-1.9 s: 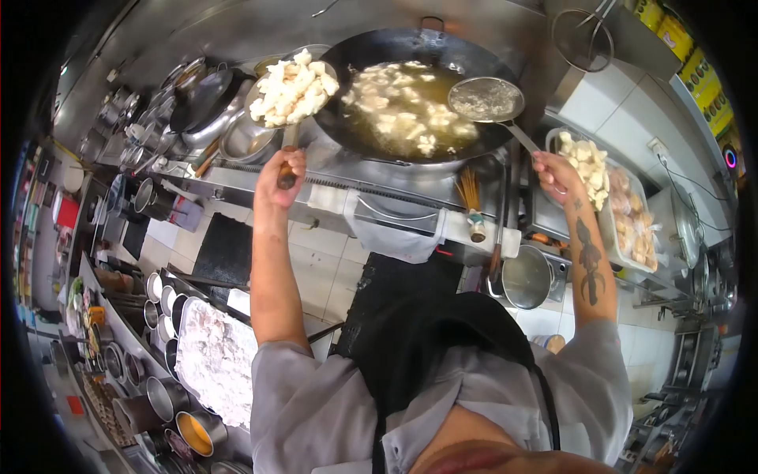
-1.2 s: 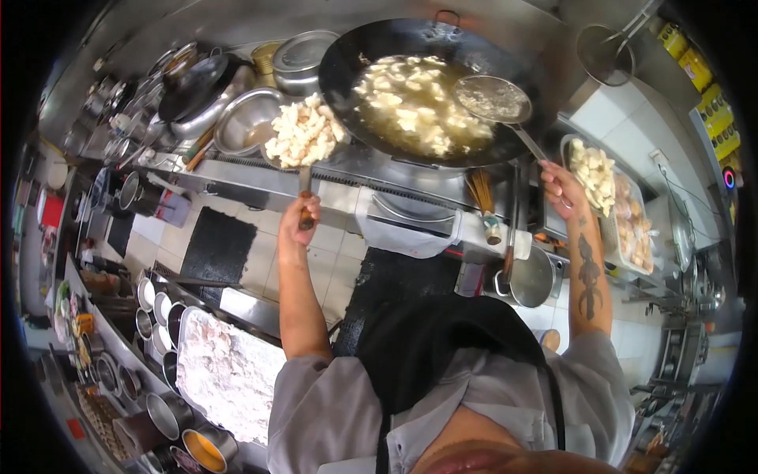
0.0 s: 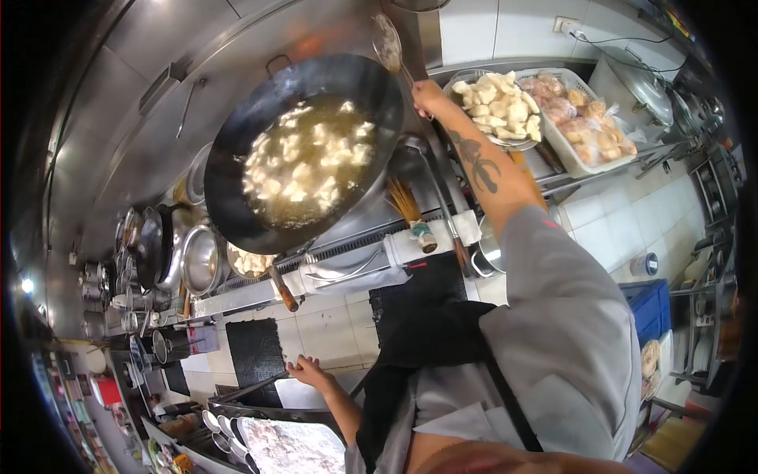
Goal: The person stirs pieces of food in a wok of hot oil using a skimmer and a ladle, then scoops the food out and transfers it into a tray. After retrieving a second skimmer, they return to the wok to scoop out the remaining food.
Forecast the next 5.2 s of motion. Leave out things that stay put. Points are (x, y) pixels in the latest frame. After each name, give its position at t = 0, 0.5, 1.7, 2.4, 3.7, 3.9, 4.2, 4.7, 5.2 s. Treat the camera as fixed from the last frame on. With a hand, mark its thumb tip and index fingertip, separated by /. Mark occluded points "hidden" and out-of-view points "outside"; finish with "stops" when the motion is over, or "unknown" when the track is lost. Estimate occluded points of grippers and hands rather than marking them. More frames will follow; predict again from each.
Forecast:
fine mesh skimmer with metal handle: (387, 43) hidden (328, 155) (326, 148) stops
wire spider skimmer with bamboo handle: (499, 110) (499, 110) (499, 110) (492, 111) (457, 90) (388, 104) (264, 227) outside outside
batch of large pale fried pieces: (500, 105) (500, 105) (500, 105) (494, 107) (463, 85) (389, 97) (251, 259) outside outside
left hand: (300, 357)/(289, 362) (332, 357)/(321, 358) (434, 303)/(423, 287) (435, 283)/(416, 264) (431, 313)/(414, 298) (422, 328)/(404, 321) (409, 357)/(404, 350) outside outside
right hand: (411, 89)/(411, 97) (421, 129)/(421, 133) (406, 178)/(394, 164) (530, 173)/(513, 185) (551, 174)/(525, 166) (524, 195)/(488, 189) (423, 321)/(383, 316) outside outside

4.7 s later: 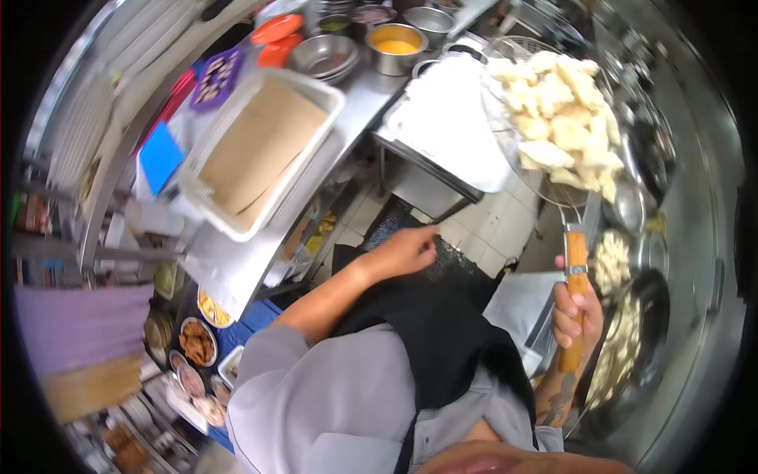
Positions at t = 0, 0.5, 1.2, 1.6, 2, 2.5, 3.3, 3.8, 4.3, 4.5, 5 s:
fine mesh skimmer with metal handle: (602, 364) (602, 364) (602, 364) (602, 364) (602, 364) (602, 364) (615, 360) (626, 394) (630, 351) (628, 359) (597, 412)
wire spider skimmer with bamboo handle: (552, 121) (260, 114) (248, 99) (274, 91) (352, 50) (658, 223) (683, 309) (671, 310) (656, 329) (655, 327) (650, 322)
batch of large pale fried pieces: (557, 118) (287, 93) (248, 170) (248, 170) (248, 170) (248, 170) hidden hidden hidden hidden hidden
left hand: (433, 253)/(440, 231) (221, 233)/(217, 230) (215, 237)/(204, 237) (231, 202)/(224, 191) (326, 190)/(330, 184) (585, 293)/(584, 289) (653, 290)/(652, 290) (653, 283)/(651, 283) (645, 293)/(645, 294) (645, 289)/(645, 291) (638, 290)/(636, 289)
right hand: (581, 294)/(561, 259) (367, 189)/(345, 175) (320, 173)/(316, 166) (336, 167)/(330, 156) (370, 160)/(359, 148) (589, 266)/(574, 260) (596, 432)/(595, 429) (608, 429)/(606, 427) (613, 403)/(612, 399) (613, 417)/(612, 413) (588, 448)/(585, 446)

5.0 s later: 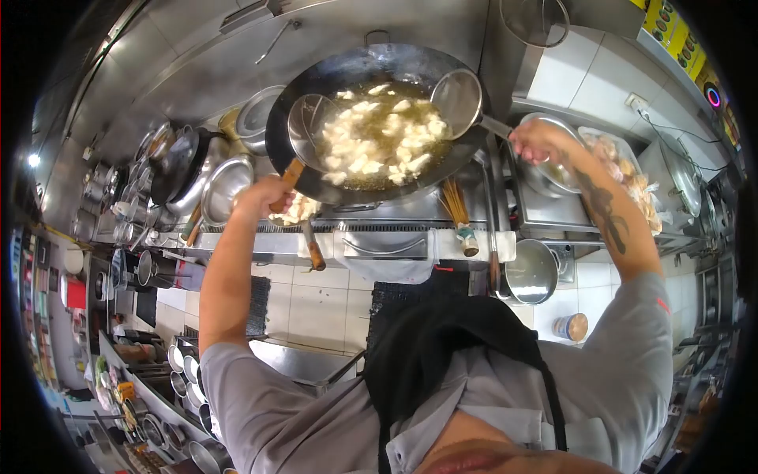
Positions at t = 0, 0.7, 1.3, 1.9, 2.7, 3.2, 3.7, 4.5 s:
fine mesh skimmer with metal handle: (456, 104) (424, 105) (403, 92) (439, 36) (481, 117) (410, 142) (365, 108) (351, 142)
wire spider skimmer with bamboo handle: (317, 130) (361, 136) (398, 136) (415, 116) (366, 97) (329, 80) (308, 73) (297, 78)
batch of small pale fried pieces: (379, 139) (387, 137) (404, 134) (398, 111) (352, 91) (322, 74) (309, 73) (299, 76)
left hand: (292, 187)/(292, 189) (350, 188)/(349, 187) (394, 180)/(392, 179) (414, 169)/(415, 173) (355, 156)/(358, 155) (316, 132)/(321, 129) (294, 128)/(301, 126) (280, 139)/(285, 139)
right hand: (518, 138)/(516, 144) (495, 163)/(486, 157) (504, 165)/(490, 162) (536, 133)/(519, 121) (525, 141)/(526, 148) (454, 159)/(455, 160) (410, 138)/(410, 140) (406, 158)/(406, 161)

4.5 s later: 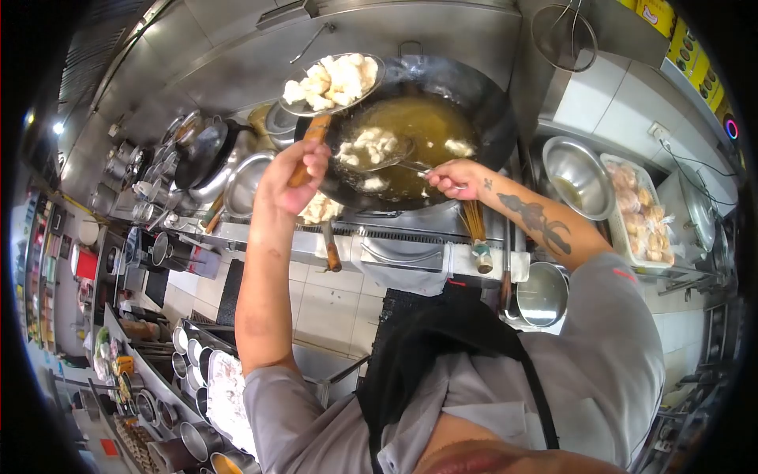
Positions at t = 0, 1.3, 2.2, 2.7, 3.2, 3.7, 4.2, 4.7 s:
fine mesh skimmer with metal handle: (379, 150) (445, 77) (412, 51) (476, 108) (480, 126) (436, 156) (385, 144) (378, 123)
wire spider skimmer with bamboo handle: (333, 84) (364, 129) (396, 133) (376, 137) (363, 117) (351, 105) (342, 97) (331, 97)
batch of small pale fried pieces: (333, 81) (365, 126) (396, 129) (373, 133) (361, 113) (348, 101) (339, 93) (329, 93)
left hand: (312, 141)/(317, 141) (366, 183)/(366, 183) (398, 193)/(397, 195) (372, 202)/(372, 203) (349, 176)/(351, 179) (334, 161)/(339, 163) (325, 154)/(330, 155) (316, 155)/(321, 155)
right hand: (431, 171)/(431, 174) (542, 148)/(534, 140) (528, 103)/(511, 88) (549, 147)/(545, 148) (540, 174)/(534, 168) (495, 186)/(492, 185) (441, 175)/(438, 174) (419, 156)/(419, 157)

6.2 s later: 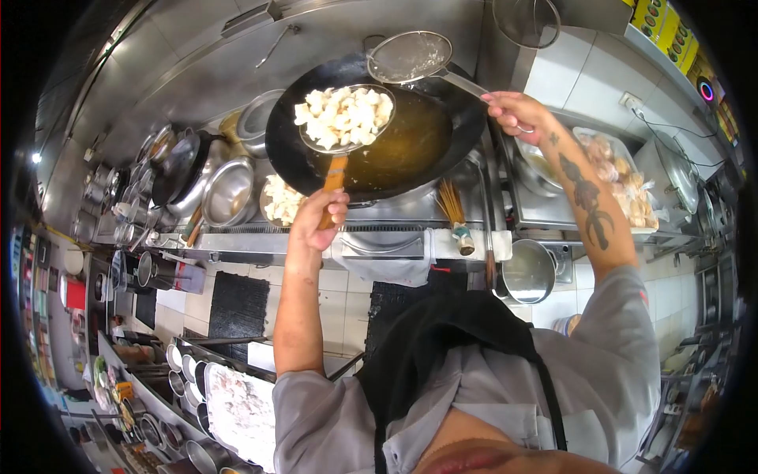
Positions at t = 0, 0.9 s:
fine mesh skimmer with metal handle: (409, 57) (409, 123)
wire spider skimmer with bamboo handle: (346, 118) (303, 96)
batch of small pale fried pieces: (343, 115) (300, 93)
left hand: (338, 193)/(337, 193) (292, 165)/(298, 163)
right hand: (494, 100)/(487, 99) (469, 157)/(467, 155)

